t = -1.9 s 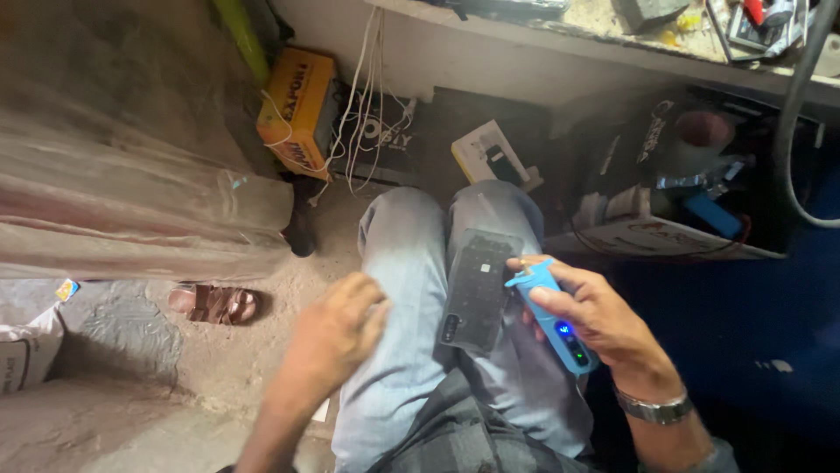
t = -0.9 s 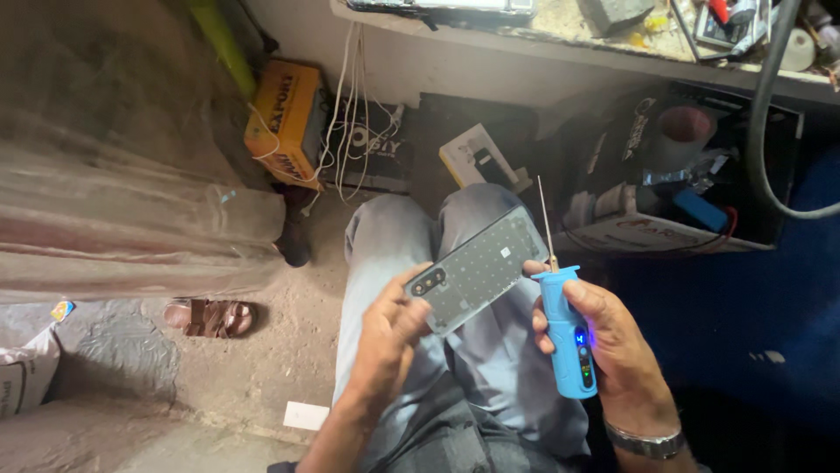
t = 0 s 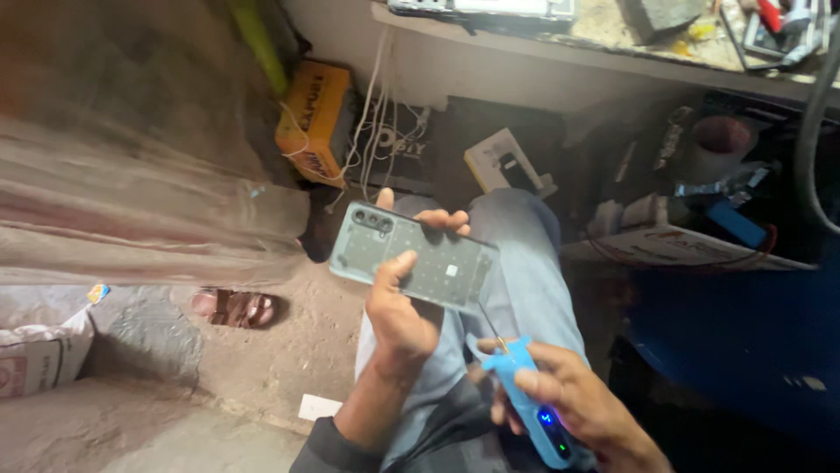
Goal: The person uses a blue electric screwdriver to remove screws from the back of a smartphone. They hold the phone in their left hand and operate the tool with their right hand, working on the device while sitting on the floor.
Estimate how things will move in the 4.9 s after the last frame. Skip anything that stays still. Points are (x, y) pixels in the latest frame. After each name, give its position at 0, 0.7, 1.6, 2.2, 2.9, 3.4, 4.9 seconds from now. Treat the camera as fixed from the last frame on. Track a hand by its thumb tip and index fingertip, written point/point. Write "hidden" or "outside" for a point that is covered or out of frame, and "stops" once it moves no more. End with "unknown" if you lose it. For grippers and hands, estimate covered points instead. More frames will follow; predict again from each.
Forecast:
grey smartphone back panel: (413, 258) (403, 259) (399, 263) (401, 268) (403, 270) (404, 270) (463, 322)
blue electric screwdriver: (535, 403) (495, 384) (482, 376) (476, 376) (472, 374) (470, 373) (602, 418)
left hand: (398, 250)/(395, 191) (319, 249)/(425, 199) (314, 259)/(422, 200) (316, 266)/(425, 204) (321, 277)/(425, 214) (325, 281)/(426, 215) (498, 414)/(504, 395)
right hand: (520, 374)/(479, 351) (473, 393)/(481, 334) (461, 391)/(474, 333) (457, 391)/(471, 329) (451, 388)/(467, 328) (450, 388)/(466, 330) (579, 443)/(570, 396)

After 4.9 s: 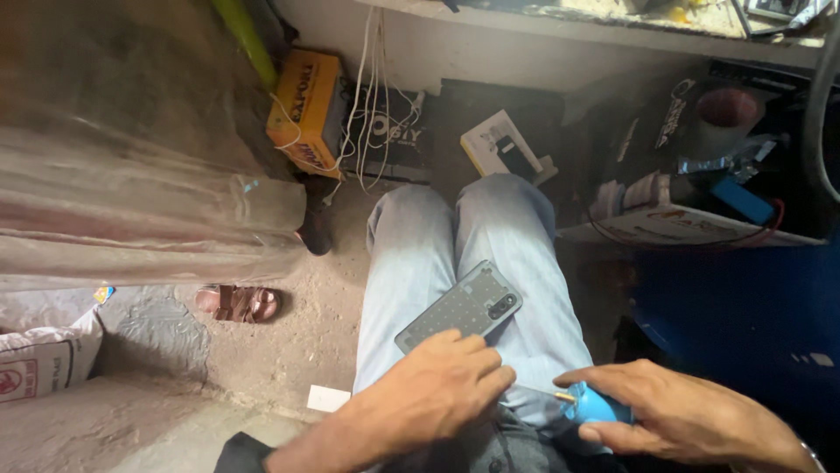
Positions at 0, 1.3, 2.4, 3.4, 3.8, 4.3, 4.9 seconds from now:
grey smartphone back panel: (459, 313) (459, 313) (459, 313) (459, 313) (459, 313) (459, 313) (456, 329)
blue electric screwdriver: (601, 409) (607, 447) (631, 404) (611, 431) (718, 410) (673, 370) (569, 311)
left hand: (496, 405)/(502, 386) (484, 450)/(446, 444) (452, 391)/(451, 344) (468, 427)/(446, 425) (214, 325)/(219, 325) (278, 375)/(264, 355) (462, 285)/(461, 280)
right hand: (578, 434)/(569, 386) (595, 464)/(576, 449) (604, 417)/(571, 392) (600, 449)/(571, 435) (692, 411)/(637, 396) (648, 362)/(603, 337) (536, 315)/(513, 284)

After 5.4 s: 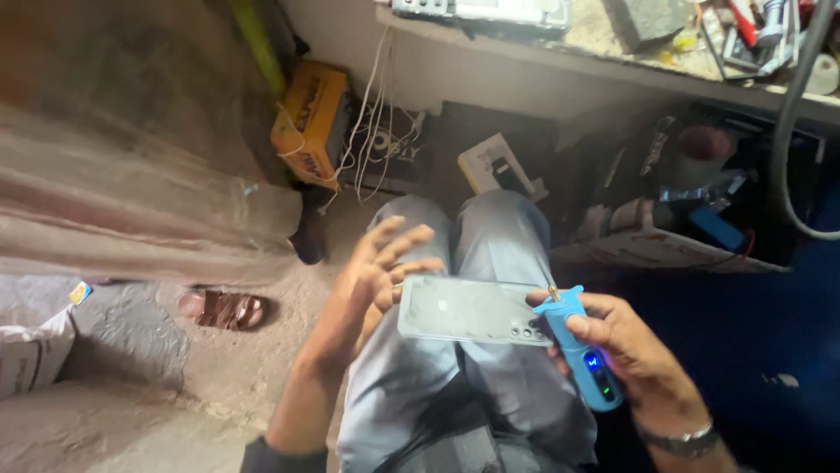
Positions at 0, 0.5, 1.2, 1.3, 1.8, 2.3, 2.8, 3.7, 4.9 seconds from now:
grey smartphone back panel: (475, 311) (434, 306) (411, 302) (411, 302) (409, 304) (413, 306) (404, 306) (392, 296) (391, 302)
blue electric screwdriver: (581, 348) (534, 403) (534, 377) (534, 377) (529, 375) (525, 372) (524, 377) (530, 385) (532, 382)
left hand: (391, 281)/(413, 229) (436, 294)/(432, 252) (414, 290)/(413, 251) (414, 290)/(411, 250) (414, 290)/(411, 250) (416, 295)/(410, 254) (402, 293)/(406, 253) (393, 288)/(391, 245) (393, 295)/(392, 249)
right hand: (565, 322)/(533, 304) (521, 369)/(491, 345) (511, 389)/(516, 335) (507, 388)/(514, 335) (504, 386)/(511, 336) (499, 382)/(504, 330) (505, 389)/(508, 336) (509, 402)/(509, 344) (510, 395)/(511, 337)

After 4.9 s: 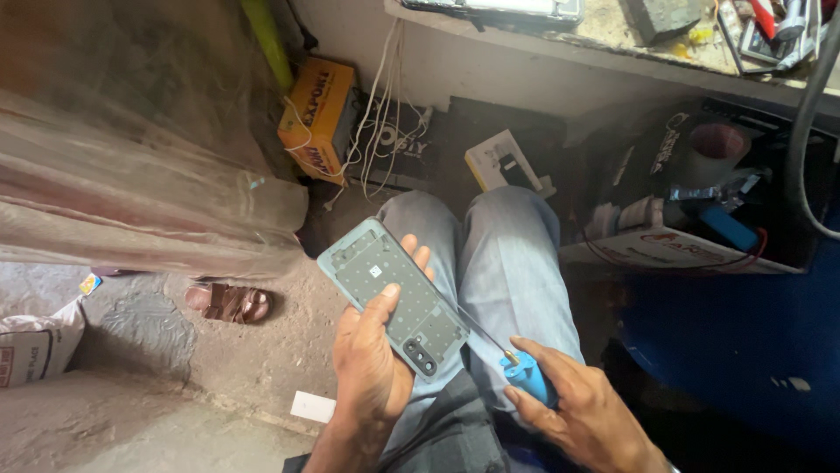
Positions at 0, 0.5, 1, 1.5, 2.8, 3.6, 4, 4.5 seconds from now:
grey smartphone back panel: (392, 298) (398, 303) (399, 303) (398, 303) (402, 308) stops
blue electric screwdriver: (532, 380) (519, 376) (518, 379) (516, 379) (514, 372) (517, 368) (520, 377) (513, 377)
left hand: (392, 291)/(392, 246) (398, 294)/(398, 248) (400, 296)/(398, 249) (398, 295)/(398, 249) (402, 300)/(402, 254) (402, 300)/(410, 255) (391, 296)/(405, 287) (394, 300)/(404, 297)
right hand: (510, 393)/(511, 335) (496, 389)/(499, 332) (497, 393)/(502, 338) (496, 392)/(500, 338) (490, 385)/(496, 329) (493, 384)/(500, 324) (498, 392)/(503, 335) (492, 391)/(498, 336)

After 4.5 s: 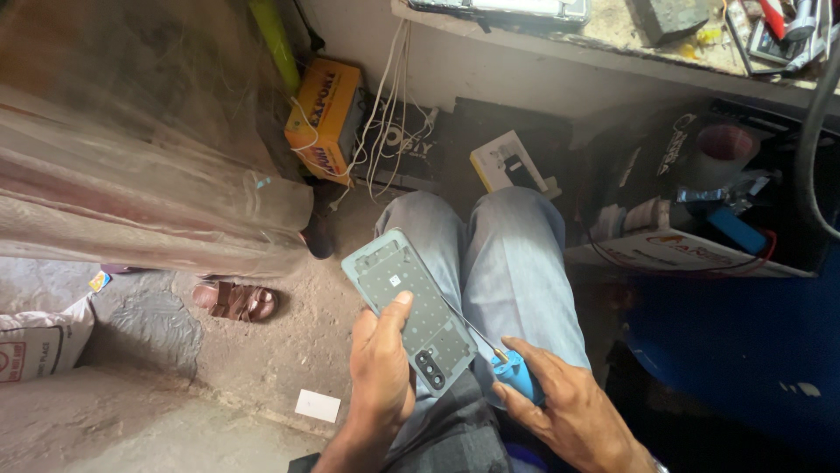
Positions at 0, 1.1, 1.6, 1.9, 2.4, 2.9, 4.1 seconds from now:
grey smartphone back panel: (409, 313) (405, 312) (403, 311) (403, 310) (401, 311) (403, 315) (449, 326)
blue electric screwdriver: (518, 377) (524, 390) (525, 389) (524, 389) (524, 389) (543, 398) (505, 355)
left hand: (400, 299)/(409, 296) (395, 299)/(407, 288) (391, 298)/(402, 286) (392, 297)/(403, 286) (391, 298)/(401, 286) (393, 299)/(403, 289) (454, 321)/(445, 300)
right hand: (497, 392)/(503, 336) (505, 404)/(508, 345) (504, 403)/(510, 345) (506, 405)/(509, 343) (505, 406)/(509, 347) (525, 411)/(525, 359) (487, 360)/(509, 309)

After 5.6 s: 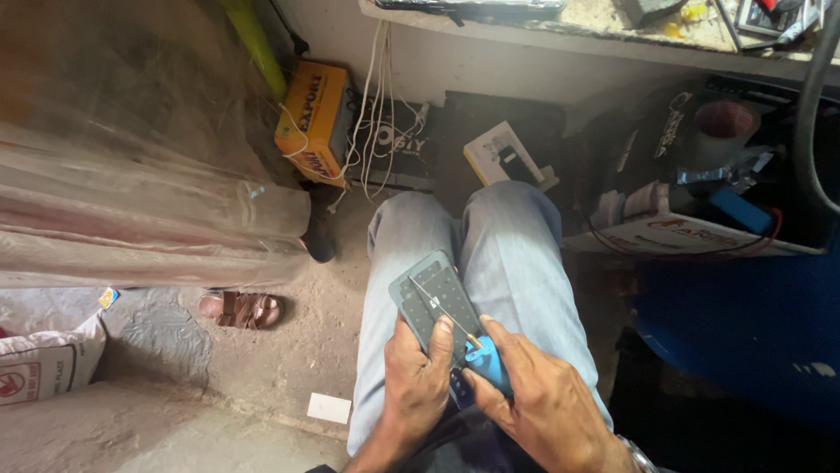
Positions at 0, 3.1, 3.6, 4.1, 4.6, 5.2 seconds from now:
grey smartphone back panel: (442, 325) (432, 338) (432, 338) (432, 338) (485, 355) (492, 368)
blue electric screwdriver: (490, 368) (651, 285) (703, 319) (667, 366) (627, 396) (591, 357)
left hand: (445, 319)/(439, 304) outside unknown
right hand: (473, 379)/(490, 314) (608, 259)/(613, 222) (681, 294)/(681, 250) (651, 338)/(639, 298) (621, 363)/(587, 332) (563, 335)/(571, 300)

